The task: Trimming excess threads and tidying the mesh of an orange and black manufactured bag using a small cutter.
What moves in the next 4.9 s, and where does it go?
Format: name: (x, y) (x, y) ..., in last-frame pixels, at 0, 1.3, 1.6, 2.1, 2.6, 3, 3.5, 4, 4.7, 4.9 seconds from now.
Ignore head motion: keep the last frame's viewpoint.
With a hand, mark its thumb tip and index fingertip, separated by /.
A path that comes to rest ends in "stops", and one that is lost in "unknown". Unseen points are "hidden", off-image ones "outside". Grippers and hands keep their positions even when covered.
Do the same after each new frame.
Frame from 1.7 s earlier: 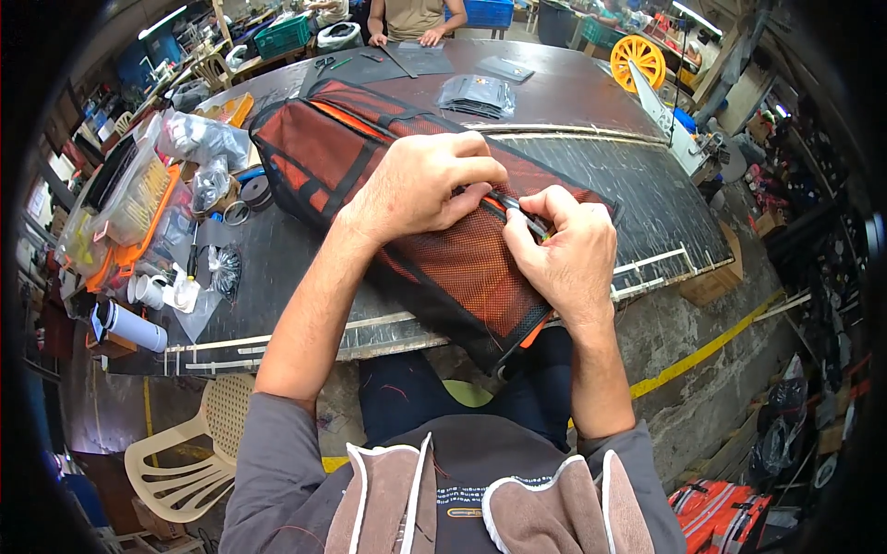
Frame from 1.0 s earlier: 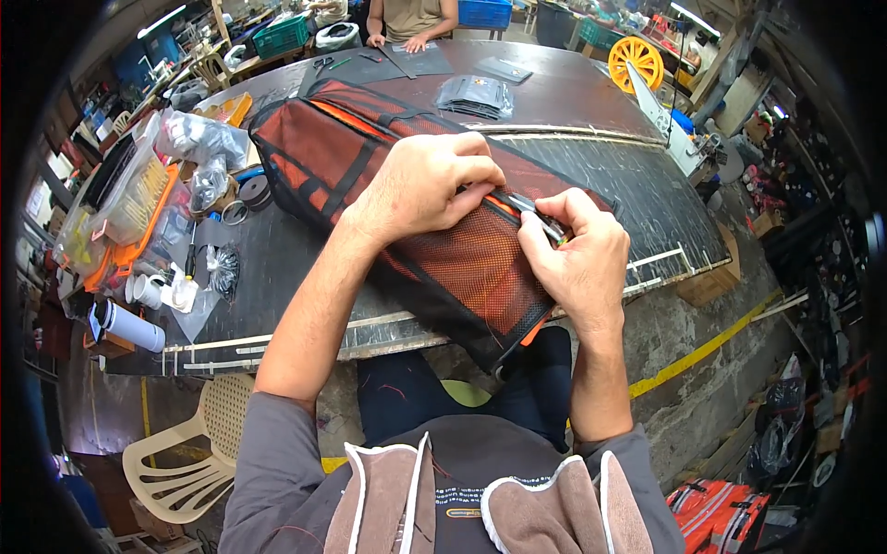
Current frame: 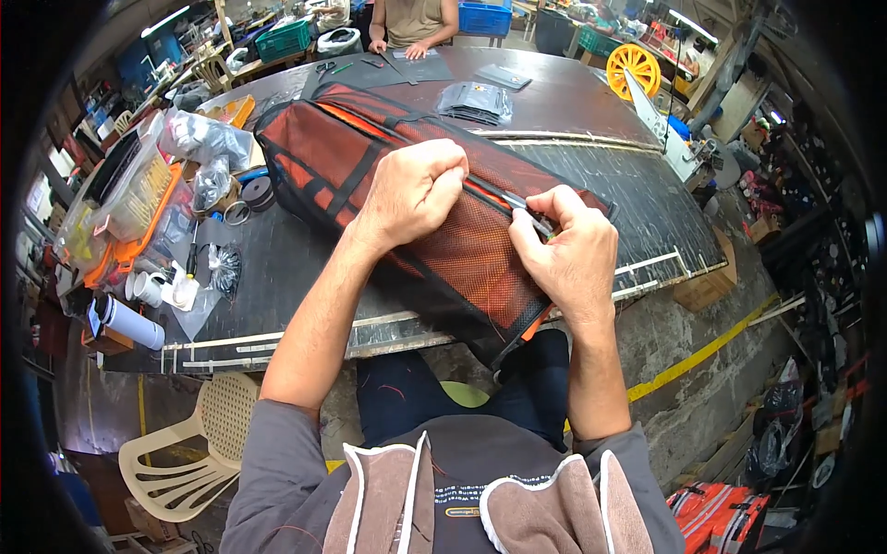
orange and black mesh bag: (430, 211) (432, 196) (438, 194) (453, 238) (459, 242) (456, 245) stops
small thread snips: (531, 215) (538, 277) (559, 311) (611, 285) (540, 260) (539, 259) (534, 266) (537, 276) (536, 261) (540, 263)
left hand: (456, 171)/(452, 174) (420, 169)/(434, 155) (435, 151)/(435, 143) (491, 217)/(493, 210) (495, 241)/(503, 230) (520, 220)/(521, 211) (523, 230)/(521, 218) (518, 238)/(522, 224) (520, 232)/(517, 226) (524, 229)/(521, 225)
right hand: (516, 212)/(530, 207) (502, 289)/(545, 278) (535, 298)/(576, 299) (581, 277)/(608, 257) (541, 238)/(541, 228) (538, 242)/(541, 229) (535, 249)/(538, 236) (536, 258)/(539, 245) (542, 258)/(542, 240) (544, 258)/(544, 242)

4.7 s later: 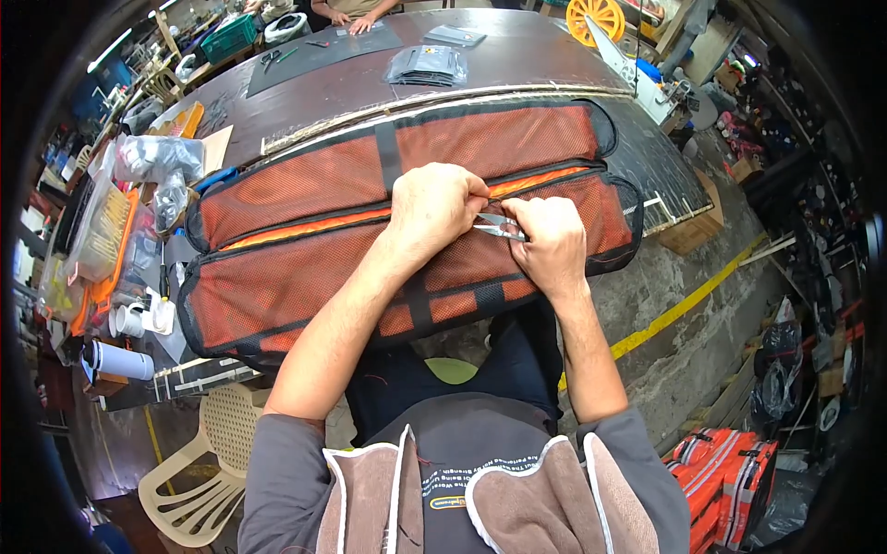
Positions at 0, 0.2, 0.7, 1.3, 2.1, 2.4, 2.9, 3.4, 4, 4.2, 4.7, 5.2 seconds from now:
small thread snips: (503, 227) (508, 229) (535, 221) (507, 247) (540, 224) (526, 215) (521, 221) (521, 225) (530, 254) (536, 254) (479, 211) (475, 228)
left hand: (482, 198)/(479, 192) (486, 194)/(482, 190) (465, 179)/(463, 178) (480, 202)/(483, 180) (462, 178)/(461, 180) (464, 175)/(465, 178) (461, 184)/(462, 188) (374, 184)/(389, 217) (418, 209)/(415, 191) (416, 194)/(413, 180) (418, 205)/(417, 190) (431, 189)/(445, 180)
right hand: (510, 223)/(507, 204) (511, 223)/(509, 205) (521, 217)/(527, 193) (498, 238)/(500, 230) (520, 223)/(542, 208) (508, 209)/(527, 210) (502, 213)/(524, 212) (521, 223)/(522, 211) (514, 248)/(530, 251) (509, 244)/(537, 254) (479, 203)/(471, 186) (471, 202)/(472, 193)

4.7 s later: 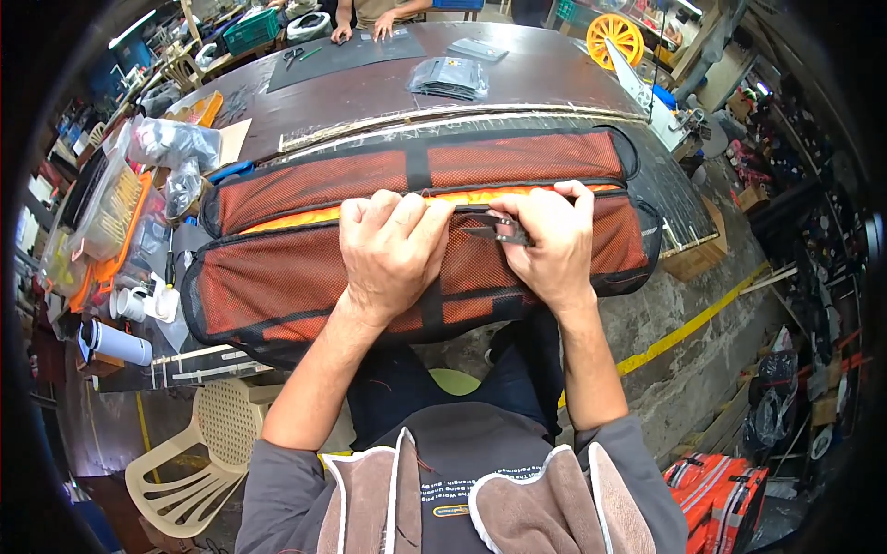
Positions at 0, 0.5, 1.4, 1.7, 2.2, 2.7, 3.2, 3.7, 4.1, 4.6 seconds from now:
orange and black mesh bag: (423, 235) (423, 239) (424, 240) (426, 238) (424, 239) (421, 239) (416, 237) (414, 237) (405, 236) (400, 232)
small thread snips: (500, 229) (495, 245) (536, 229) (531, 228) (498, 228) (512, 205) (539, 220) (535, 219) (525, 219) (444, 186)
left hand: (442, 217)/(443, 203) (455, 203)/(470, 195) (454, 203)/(469, 198) (448, 209)/(454, 200) (450, 208)/(455, 200) (436, 210)/(441, 198) (477, 306)/(435, 294) (431, 239)/(423, 237) (453, 341)/(416, 346) (218, 242)/(215, 233)
right hand: (500, 220)/(495, 203) (492, 218)/(495, 210) (511, 229)/(536, 223) (512, 227)/(534, 225) (487, 227)/(506, 222) (494, 212)/(512, 194) (516, 214)/(534, 203) (509, 223)/(532, 203) (496, 225)/(509, 198) (438, 191)/(441, 172)

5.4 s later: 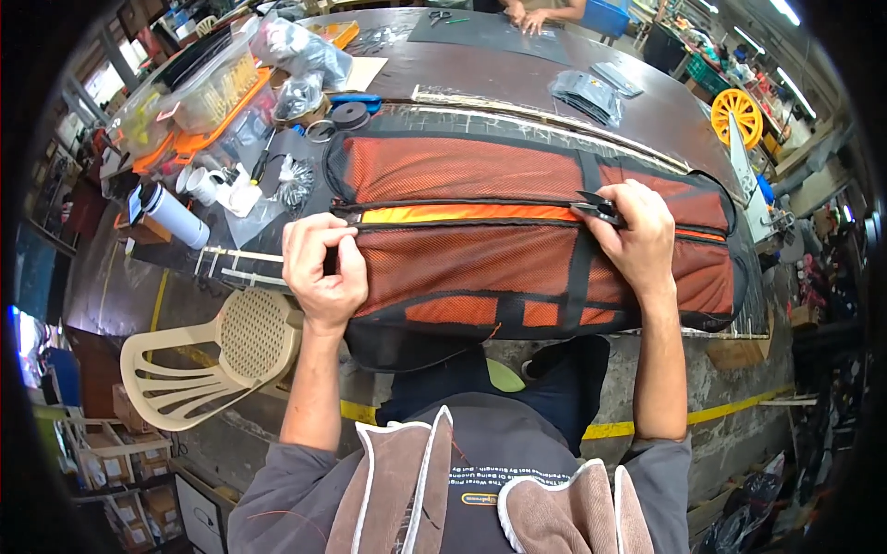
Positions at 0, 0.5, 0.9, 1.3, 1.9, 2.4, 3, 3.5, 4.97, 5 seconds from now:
orange and black mesh bag: (538, 247) (536, 249) (534, 245) (529, 239) (533, 231) (540, 236) (540, 237) (553, 241) (536, 279) (542, 279)
small thread snips: (599, 209) (595, 226) (592, 224) (592, 221) (585, 204) (592, 178) (750, 226) (724, 329) hidden hidden
left hand: (345, 233)/(347, 231) (364, 232)/(357, 230) (365, 223)/(368, 210) (362, 212)/(364, 203) (442, 215)/(428, 213) (551, 232)/(555, 223) (420, 386)/(432, 382) (279, 260)/(289, 268) (255, 401)/(280, 394) (257, 382)/(285, 358)
right hand: (583, 210)/(604, 199) (582, 225)/(601, 217) (578, 224)/(597, 217) (578, 220)/(594, 212) (580, 208)/(588, 195) (570, 183)/(586, 182) (743, 211)/(728, 203) (711, 312)/(711, 313) (755, 365)/(746, 361) (758, 367)/(748, 365)

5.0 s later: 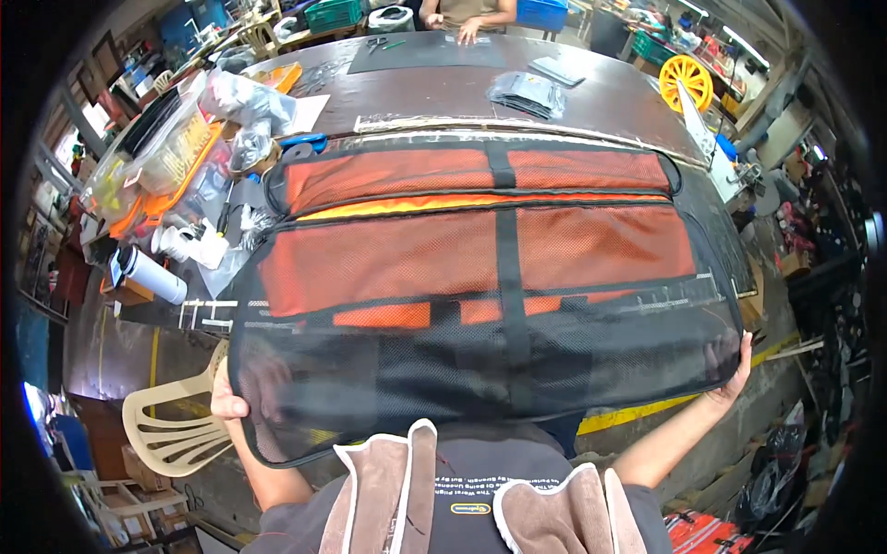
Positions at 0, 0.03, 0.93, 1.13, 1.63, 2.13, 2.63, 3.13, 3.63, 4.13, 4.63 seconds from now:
orange and black mesh bag: (482, 284) (487, 283) (492, 197) (487, 197) (485, 225) (500, 227) stops
small thread snips: hidden hidden (708, 132) (698, 116) (712, 163) (596, 322) (563, 307) (554, 308) (569, 318) (567, 323) (535, 313)
left hand: (235, 420)/(258, 414) (236, 403)/(259, 381) (268, 84)/(300, 82) (279, 93)/(309, 89) (456, 227)/(477, 215) (519, 273)/(527, 266) (526, 274)/(530, 267) (523, 270)/(526, 265) (508, 290)/(513, 278) (506, 281)/(502, 277) (493, 280)/(485, 277)
right hand: (746, 336)/(736, 333) (750, 337)/(739, 337) (712, 122)/(697, 114) (701, 110)/(684, 102) (696, 157)/(686, 156) (583, 320)/(594, 311) (554, 302)/(566, 300) (545, 302)/(557, 300) (552, 317)/(571, 303) (549, 320)/(567, 309) (521, 310)/(536, 302)

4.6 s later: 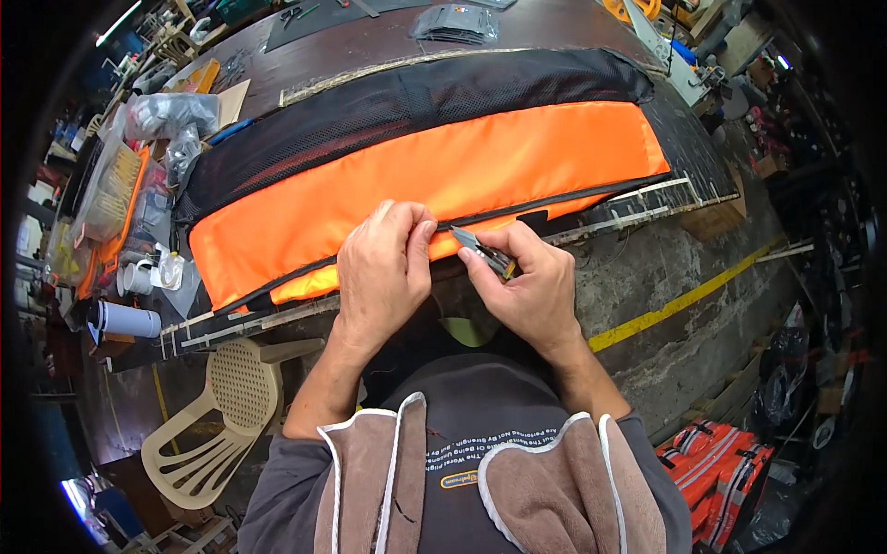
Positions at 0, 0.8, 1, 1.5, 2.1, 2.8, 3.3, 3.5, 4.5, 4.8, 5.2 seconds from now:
orange and black mesh bag: (421, 168) (418, 171) (417, 170) (418, 170) (420, 165) (440, 157) (433, 161) stops
small thread snips: (485, 251) (454, 251) (455, 253) (527, 255) (531, 250) (539, 257) (514, 241) (514, 241) stops
left hand: (427, 226)/(418, 226) (409, 228)/(402, 232) (407, 229)/(400, 235) (461, 212)/(461, 204) (448, 205)/(459, 194) (460, 208)/(457, 198) (450, 204)/(458, 193) (461, 210)/(473, 199) (457, 205)/(462, 195) (465, 217)/(469, 203) (461, 211)/(464, 199)
right hand: (469, 251)/(483, 238) (440, 251)/(456, 243) (440, 256)/(456, 246) (504, 255)/(524, 240) (508, 247)/(527, 237) (517, 255)/(537, 240) (499, 237)/(513, 231) (496, 233)/(515, 235) (496, 233)/(516, 231) stops

